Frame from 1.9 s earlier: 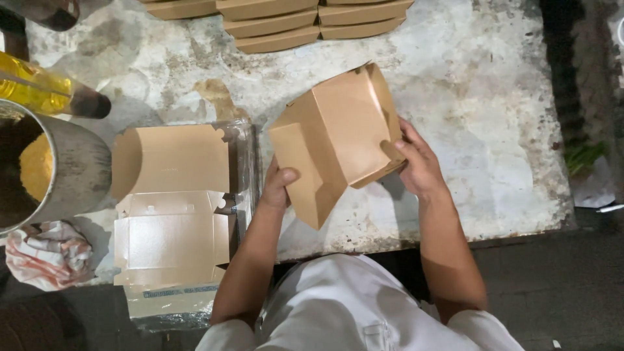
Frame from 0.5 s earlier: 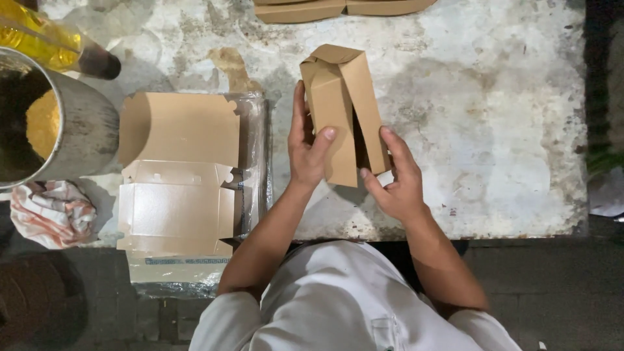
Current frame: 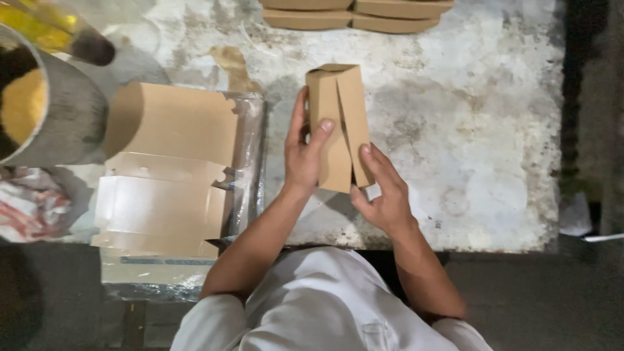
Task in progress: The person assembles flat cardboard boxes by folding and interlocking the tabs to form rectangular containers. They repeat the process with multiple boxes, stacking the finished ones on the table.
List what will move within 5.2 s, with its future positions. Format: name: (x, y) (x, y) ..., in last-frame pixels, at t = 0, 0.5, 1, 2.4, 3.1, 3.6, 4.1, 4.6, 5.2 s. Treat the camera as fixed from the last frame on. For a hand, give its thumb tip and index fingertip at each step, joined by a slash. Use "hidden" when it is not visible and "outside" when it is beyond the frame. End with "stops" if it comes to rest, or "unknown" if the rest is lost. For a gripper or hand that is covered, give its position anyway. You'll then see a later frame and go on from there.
folded brown cardboard box: (338, 127) (358, 115) (356, 112) (341, 113) (338, 114) (338, 118) (367, 124) (366, 142) (347, 119)
left hand: (333, 122)/(301, 90) (366, 184)/(358, 126) (364, 167)/(359, 140) (352, 152)/(347, 135) (362, 161)/(354, 125) (361, 161)/(356, 134) (377, 189)/(390, 157) (353, 162)/(336, 120) (315, 149)/(347, 139)
right hand: (352, 184)/(366, 149) (357, 180)/(385, 136) (374, 170)/(385, 136) (362, 168)/(363, 155) (364, 164)/(366, 154) (365, 165)/(365, 155) (394, 158)/(406, 132) (383, 162)/(406, 124) (371, 186)/(370, 180)

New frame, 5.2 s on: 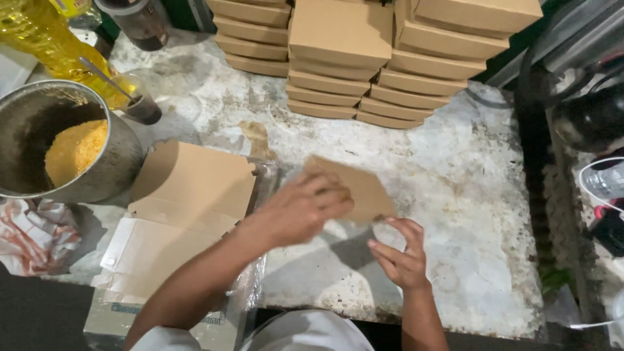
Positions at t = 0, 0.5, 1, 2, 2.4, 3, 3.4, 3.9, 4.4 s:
folded brown cardboard box: (351, 190) (346, 1) (363, 23) (363, 23) (363, 23) (363, 23) (363, 23) (363, 23) hidden
brown die-cut cardboard box blank: (180, 216) (180, 216) (180, 216) (173, 243) (221, 242) (373, 246) (357, 254) (360, 253) (351, 233)
left hand: (327, 210)/(354, 205) (287, 24)/(317, 5) (262, 89)/(260, 69) (214, 226)/(215, 231) (272, 284)/(271, 273) (318, 240)/(325, 242) (320, 263)/(323, 253) (318, 264)/(324, 255) (312, 238)/(319, 226)
right hand: (370, 250)/(370, 244) (371, 235)/(368, 226) (371, 235)/(367, 227) (370, 238)/(368, 232) (389, 235)/(384, 233) (426, 279)/(412, 263) (422, 265)/(397, 253) (417, 265)/(406, 259) (395, 274)/(398, 259)

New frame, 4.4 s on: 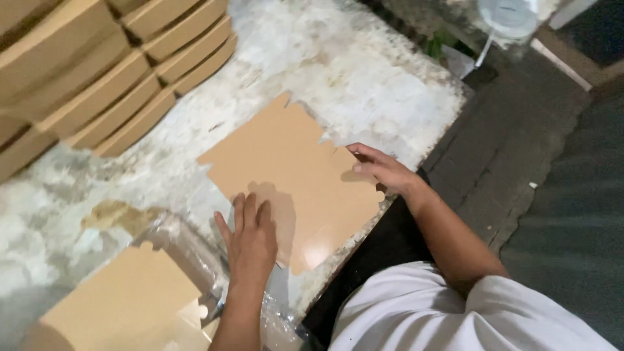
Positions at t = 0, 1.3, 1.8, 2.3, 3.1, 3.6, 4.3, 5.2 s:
brown die-cut cardboard box blank: (293, 181) (274, 162) (273, 161) (285, 169) (276, 162) (271, 161) (288, 159) (289, 158)
left hand: (272, 220)/(266, 205) (285, 209)/(261, 194) (267, 209)/(270, 203) (279, 224)/(280, 211) (273, 263)/(259, 234) (279, 246)/(266, 239) (284, 245)/(264, 236) (285, 242)/(264, 234)
right hand: (358, 168)/(347, 155) (321, 186)/(319, 177) (326, 190)/(313, 167) (333, 198)/(325, 163) (353, 204)/(359, 182) (355, 197)/(357, 171) (355, 205)/(364, 185) (357, 210)/(357, 198)

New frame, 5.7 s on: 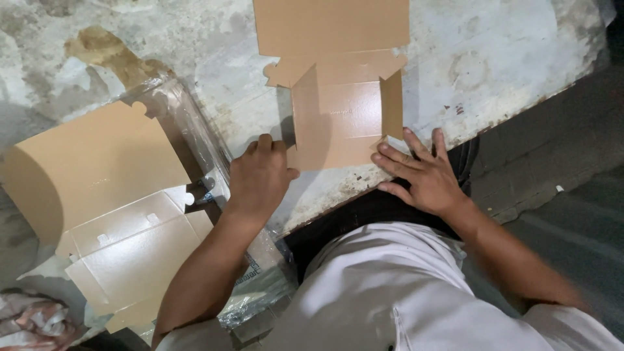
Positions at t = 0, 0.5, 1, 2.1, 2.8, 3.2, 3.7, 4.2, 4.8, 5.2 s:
brown die-cut cardboard box blank: (336, 68) (343, 66) (346, 52) (351, 71) (369, 100) (379, 90) (374, 77) (373, 78) (374, 93) (383, 124)
left hand: (292, 175)/(274, 162) (289, 156)/(286, 149) (311, 151)/(308, 137) (266, 99)/(257, 85) (326, 129)/(288, 115) (325, 128)/(310, 106) (324, 106)/(338, 98) (316, 95)/(329, 101) (313, 76)/(289, 64) (320, 112)/(317, 91)
right hand: (377, 185)/(374, 156) (387, 182)/(388, 158) (379, 172)/(378, 149) (429, 120)/(441, 94) (403, 134)/(417, 100) (406, 130)/(443, 93) (406, 115)/(408, 85) (410, 116)/(405, 90) (452, 96)/(460, 68) (445, 90)/(454, 69)

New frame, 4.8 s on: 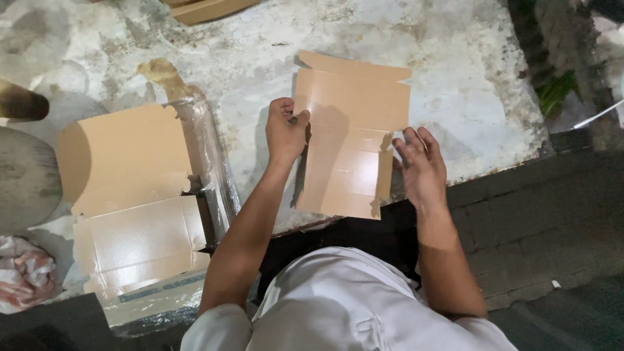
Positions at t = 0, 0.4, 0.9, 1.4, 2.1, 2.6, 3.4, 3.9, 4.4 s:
brown die-cut cardboard box blank: (349, 135) (352, 159) (346, 157) (350, 149) (348, 153) (349, 163) (356, 164) (354, 153) (358, 161)
left hand: (305, 114)/(290, 103) (307, 142)/(307, 126) (303, 137)/(314, 133) (310, 141)/(313, 133) (311, 143)/(312, 134) (294, 101)/(283, 90) (301, 102)/(308, 90) (304, 103)/(312, 95) (303, 110)/(292, 99)
right hand: (409, 148)/(421, 130) (403, 141)/(410, 126) (383, 135)/(381, 112) (380, 137)/(376, 108) (375, 138)/(377, 99) (392, 112)/(404, 95) (373, 120)/(388, 85) (372, 110)/(378, 87) (393, 103)/(403, 83)

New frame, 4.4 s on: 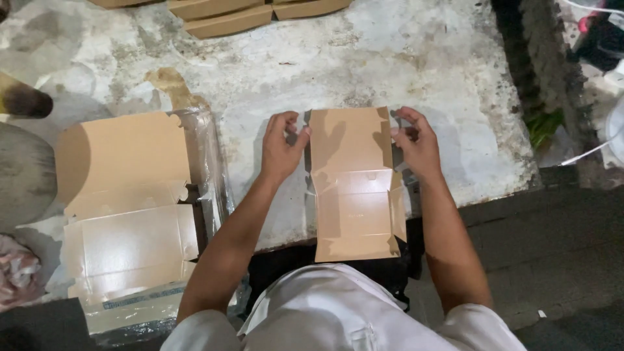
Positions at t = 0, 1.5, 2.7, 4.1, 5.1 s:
brown die-cut cardboard box blank: (355, 181) (358, 104) (368, 109) (343, 119) (348, 107)
left hand: (304, 129)/(295, 117) (366, 190)/(363, 187) (363, 193)/(367, 184) (315, 156)/(289, 135) (330, 177)/(328, 168)
right hand: (392, 128)/(402, 110) (380, 176)/(385, 170) (371, 191)/(378, 189) (392, 179)/(402, 174) (346, 187)/(349, 185)

